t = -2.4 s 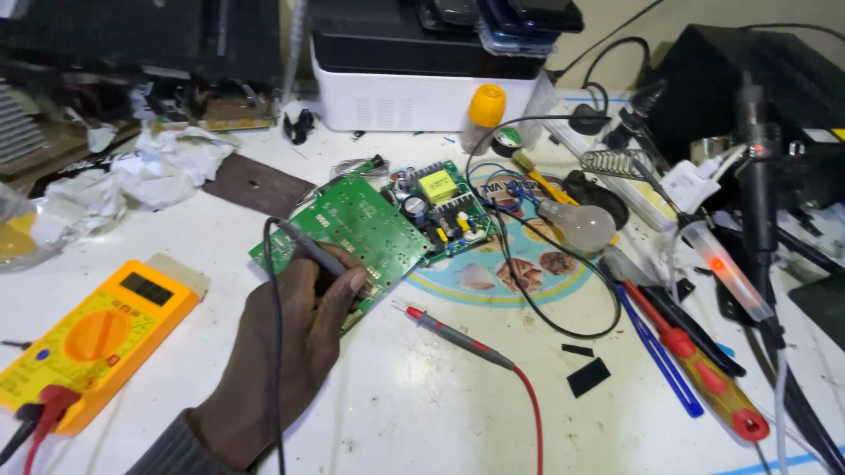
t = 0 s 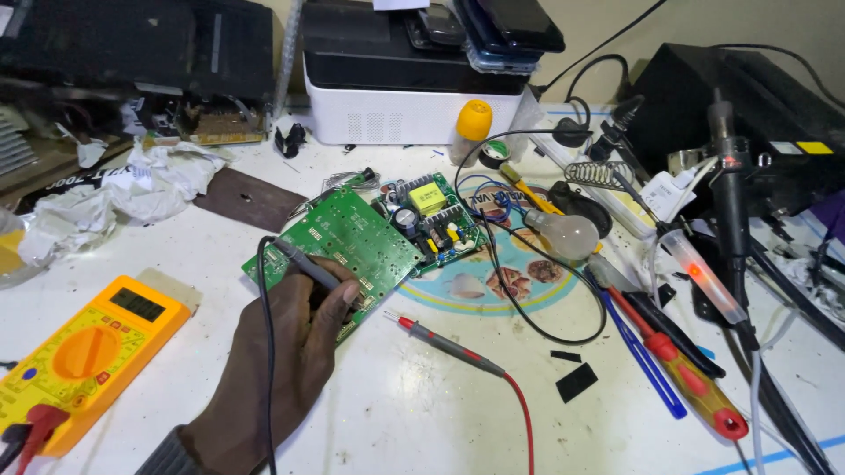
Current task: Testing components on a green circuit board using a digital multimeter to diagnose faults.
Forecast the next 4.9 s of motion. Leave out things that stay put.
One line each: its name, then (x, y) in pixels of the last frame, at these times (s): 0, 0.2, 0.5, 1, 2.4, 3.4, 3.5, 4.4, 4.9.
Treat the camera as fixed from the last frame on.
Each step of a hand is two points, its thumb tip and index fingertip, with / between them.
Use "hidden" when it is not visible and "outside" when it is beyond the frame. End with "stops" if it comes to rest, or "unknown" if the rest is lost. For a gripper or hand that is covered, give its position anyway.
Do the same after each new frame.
grey multimeter probe with black lead: (313, 269) (315, 267) (320, 267) (314, 270) (325, 283) (333, 284) (331, 284) (320, 277) (319, 276)
grey and red multimeter probe with red lead: (452, 347) (452, 347) (452, 347) (452, 347) (453, 302) (434, 340) (434, 341) (431, 349) (434, 351)
left hand: (345, 291)/(347, 285) (346, 291)/(347, 286) (349, 290)/(350, 288) (339, 286)/(344, 283) (348, 298)/(349, 294) (352, 296)/(364, 303) (352, 296)/(363, 303) (347, 297)/(339, 305) (346, 294)/(348, 296)

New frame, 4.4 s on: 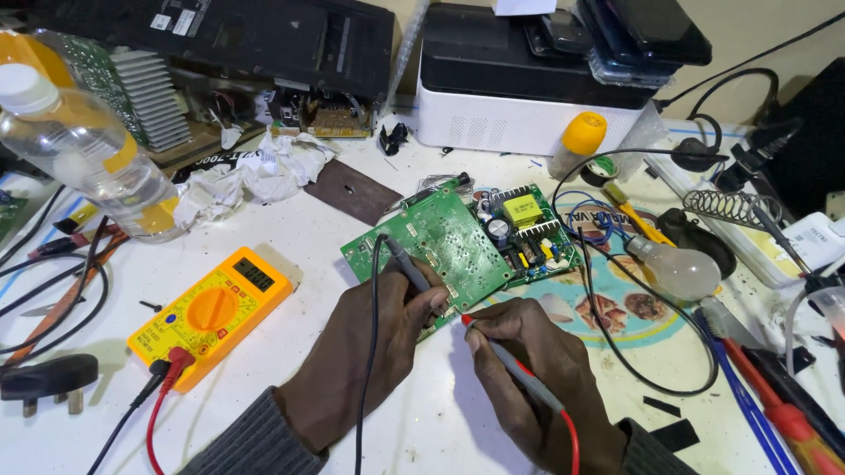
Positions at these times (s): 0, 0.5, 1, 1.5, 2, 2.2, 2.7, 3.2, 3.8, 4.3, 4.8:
grey and red multimeter probe with red lead: (514, 365) (516, 367) (514, 366) (514, 367) (517, 361) (522, 353) (530, 345) (523, 351) (523, 335) stops
left hand: (438, 298)/(426, 304) (437, 295)/(436, 297) (441, 293)/(439, 300) (442, 291)/(440, 299) (442, 293)/(439, 298) (438, 293)/(440, 295) (439, 293)/(425, 307) (444, 290)/(445, 296) (446, 293)/(443, 296) (438, 295)/(417, 306) (441, 299)/(432, 299)
right hand: (477, 344)/(478, 335) (479, 341)/(483, 333) (476, 340)/(482, 337) (475, 340)/(478, 336) (479, 340)/(481, 328) (481, 331)/(480, 329) (484, 324)/(488, 329) (482, 329)/(481, 331) (483, 322)/(491, 330) (482, 322)/(498, 329) (483, 322)/(491, 328)

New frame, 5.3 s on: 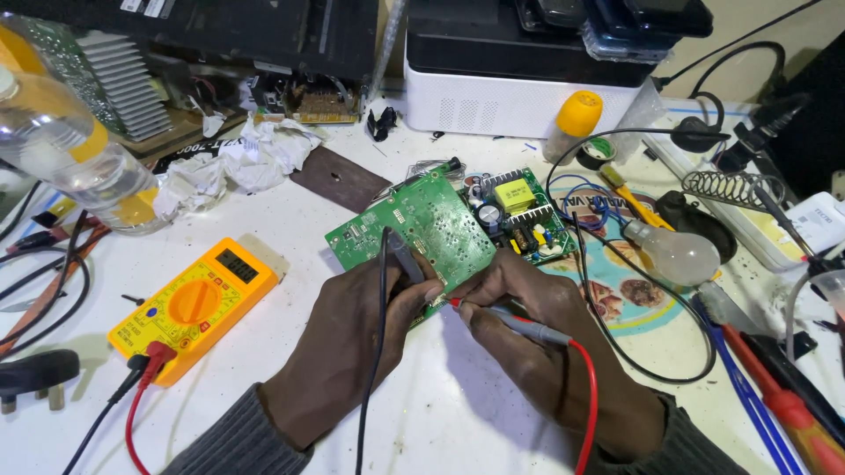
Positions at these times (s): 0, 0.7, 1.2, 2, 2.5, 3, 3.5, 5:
grey multimeter probe with black lead: (408, 263) (407, 259) (400, 254) (387, 249) (394, 252) (394, 252) (394, 249) (384, 247)
left hand: (430, 287)/(429, 294) (428, 284)/(425, 296) (425, 281)/(422, 290) (417, 276)/(415, 277) (422, 280)/(415, 281) (423, 280)/(410, 285) (423, 279)/(410, 283) (416, 269)/(415, 271)
right hand: (470, 313)/(482, 321) (472, 312)/(486, 319) (474, 306)/(477, 311) (468, 309)/(477, 318) (467, 308)/(472, 313) stops

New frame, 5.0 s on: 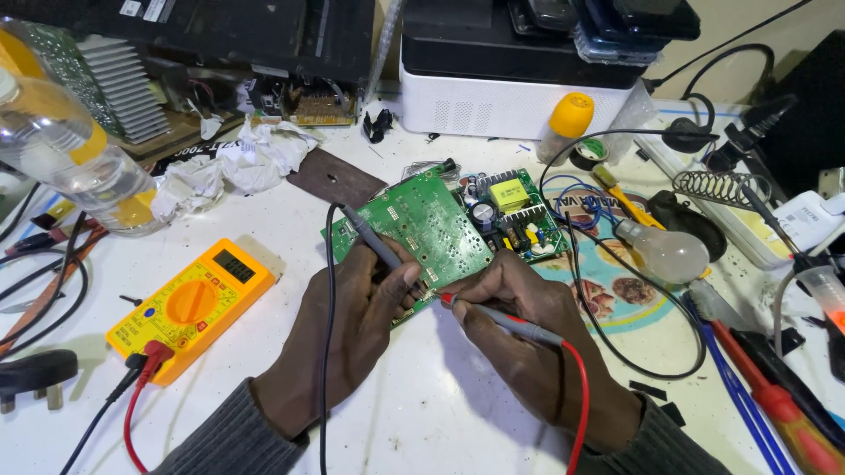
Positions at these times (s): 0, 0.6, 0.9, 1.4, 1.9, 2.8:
grey and red multimeter probe with red lead: (503, 319) (506, 320) (502, 323) (491, 334) stops
right hand: (461, 305)/(465, 305) (463, 305)/(471, 308) (460, 305)/(469, 308) (452, 314)/(468, 317) stops

